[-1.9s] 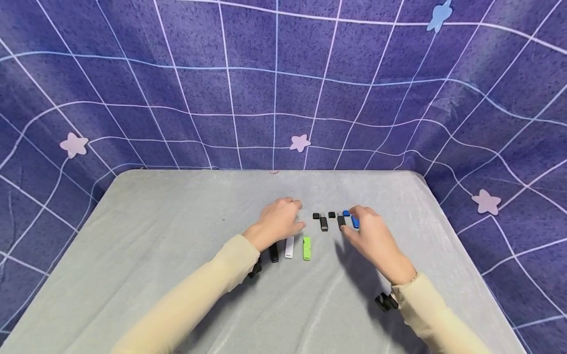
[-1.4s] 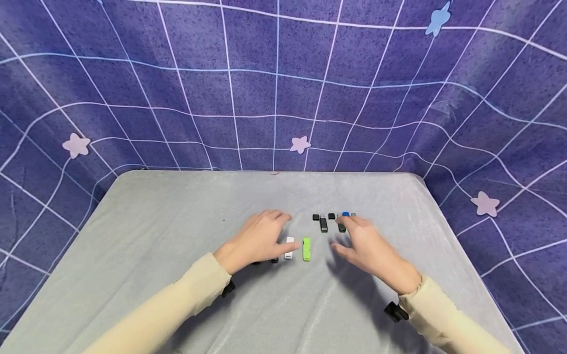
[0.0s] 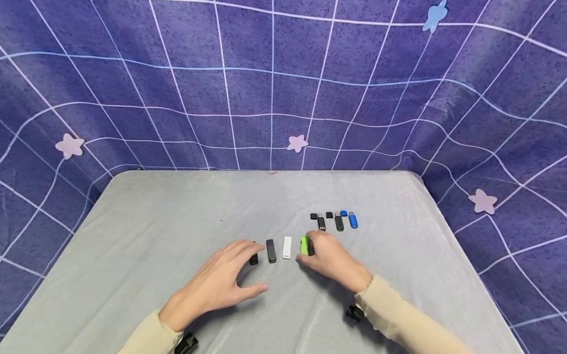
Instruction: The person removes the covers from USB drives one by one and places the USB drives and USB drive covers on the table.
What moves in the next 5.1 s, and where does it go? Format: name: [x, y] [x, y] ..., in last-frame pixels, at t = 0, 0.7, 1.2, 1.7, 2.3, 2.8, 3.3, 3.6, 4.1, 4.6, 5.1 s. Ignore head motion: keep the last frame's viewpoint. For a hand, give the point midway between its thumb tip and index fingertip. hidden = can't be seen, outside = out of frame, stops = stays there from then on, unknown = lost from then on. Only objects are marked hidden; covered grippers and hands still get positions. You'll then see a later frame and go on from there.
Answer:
green USB drive: [305, 249] [305, 247] [309, 249] [303, 254] [292, 262] [294, 263] [293, 264] [293, 267] stops
green USB cap: [304, 239] [299, 242] [302, 244] [294, 251] [279, 263] [278, 264] [276, 267] stops
left hand: [260, 266] [250, 274] [250, 275] [260, 261] [277, 264] [278, 268] [278, 275] [278, 276] [277, 277] [279, 273] [276, 273]
right hand: [296, 250] [299, 251] [303, 253] [296, 259] [286, 265] [280, 269] [276, 271] stops

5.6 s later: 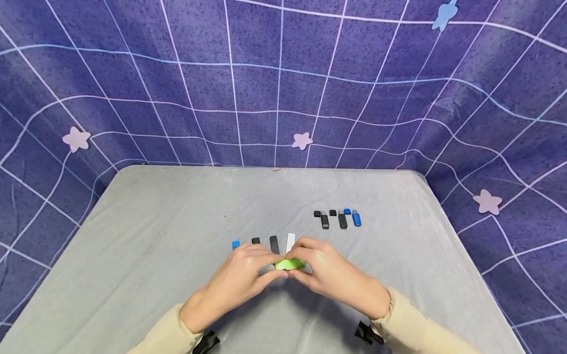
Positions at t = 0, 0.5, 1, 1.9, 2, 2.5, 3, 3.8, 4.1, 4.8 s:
green USB drive: [294, 264] [295, 266] [292, 268] [292, 272] [292, 272] [292, 271] [314, 256] [321, 248] [326, 241] [323, 238]
green USB cap: [279, 265] [280, 266] [279, 268] [280, 273] [280, 273] [280, 272] [259, 265] [260, 258] [263, 255] [269, 247]
left hand: [281, 269] [282, 267] [281, 268] [281, 276] [281, 276] [281, 277] [263, 270] [259, 262] [262, 258] [270, 246]
right hand: [280, 269] [279, 271] [276, 269] [279, 277] [280, 277] [280, 276] [303, 263] [315, 247] [317, 242] [315, 240]

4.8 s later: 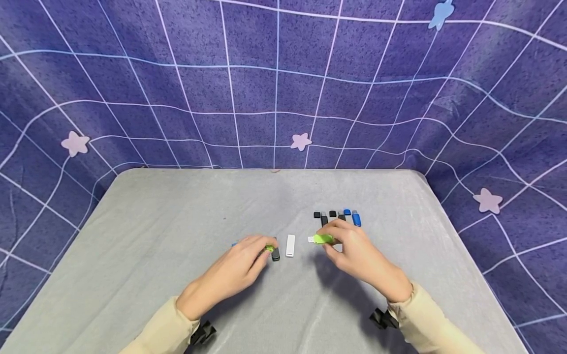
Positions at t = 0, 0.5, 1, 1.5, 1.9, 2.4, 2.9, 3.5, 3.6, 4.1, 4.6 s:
green USB drive: [322, 239] [323, 239] [323, 237] [326, 234] [324, 228] [322, 224] [321, 217] [315, 216] [313, 217] [310, 218] [309, 218]
green USB cap: [268, 249] [270, 247] [270, 244] [271, 240] [278, 230] [290, 220] [296, 215] [300, 212] [301, 212] [304, 213] [304, 215]
left hand: [269, 248] [269, 249] [268, 246] [269, 242] [274, 231] [284, 220] [291, 216] [295, 211] [295, 212] stops
right hand: [315, 242] [314, 241] [315, 240] [318, 236] [317, 231] [317, 227] [317, 221] [309, 223] stops

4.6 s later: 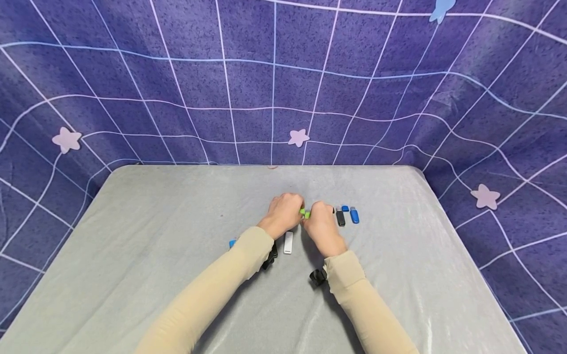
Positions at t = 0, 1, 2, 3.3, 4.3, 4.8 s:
left hand: [294, 212] [293, 213] [288, 221] [250, 247] [250, 248] [254, 252]
right hand: [303, 221] [302, 220] [297, 229] [309, 246] [293, 243] [284, 243]

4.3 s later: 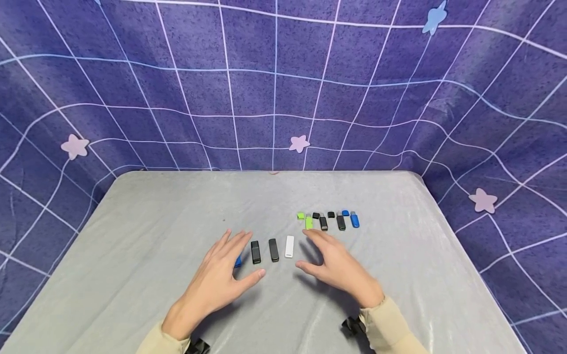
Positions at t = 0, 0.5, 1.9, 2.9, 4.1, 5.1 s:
white USB drive: [289, 249] [289, 249] [294, 245] [303, 247] [295, 259] [295, 272]
white USB cap: [290, 239] [290, 239] [289, 239] [295, 242] [284, 257] [281, 272]
left hand: [252, 251] [256, 255] [250, 271] [224, 245] [278, 260] [284, 275]
right hand: [295, 246] [285, 246] [287, 245] [296, 246] [290, 263] [287, 273]

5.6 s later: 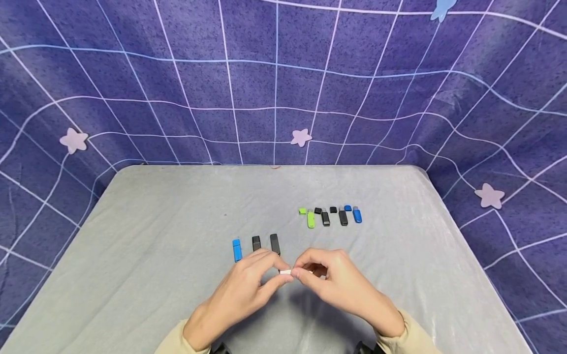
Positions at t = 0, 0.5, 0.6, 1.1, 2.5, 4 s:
white USB drive: [294, 272] [293, 271] [293, 270] [292, 271] [322, 253] [307, 232]
white USB cap: [283, 272] [284, 271] [284, 271] [284, 272] [248, 265] [266, 233]
left hand: [284, 277] [286, 276] [287, 275] [286, 280] [248, 271] [263, 233]
right hand: [287, 274] [286, 274] [286, 274] [285, 276] [313, 258] [298, 235]

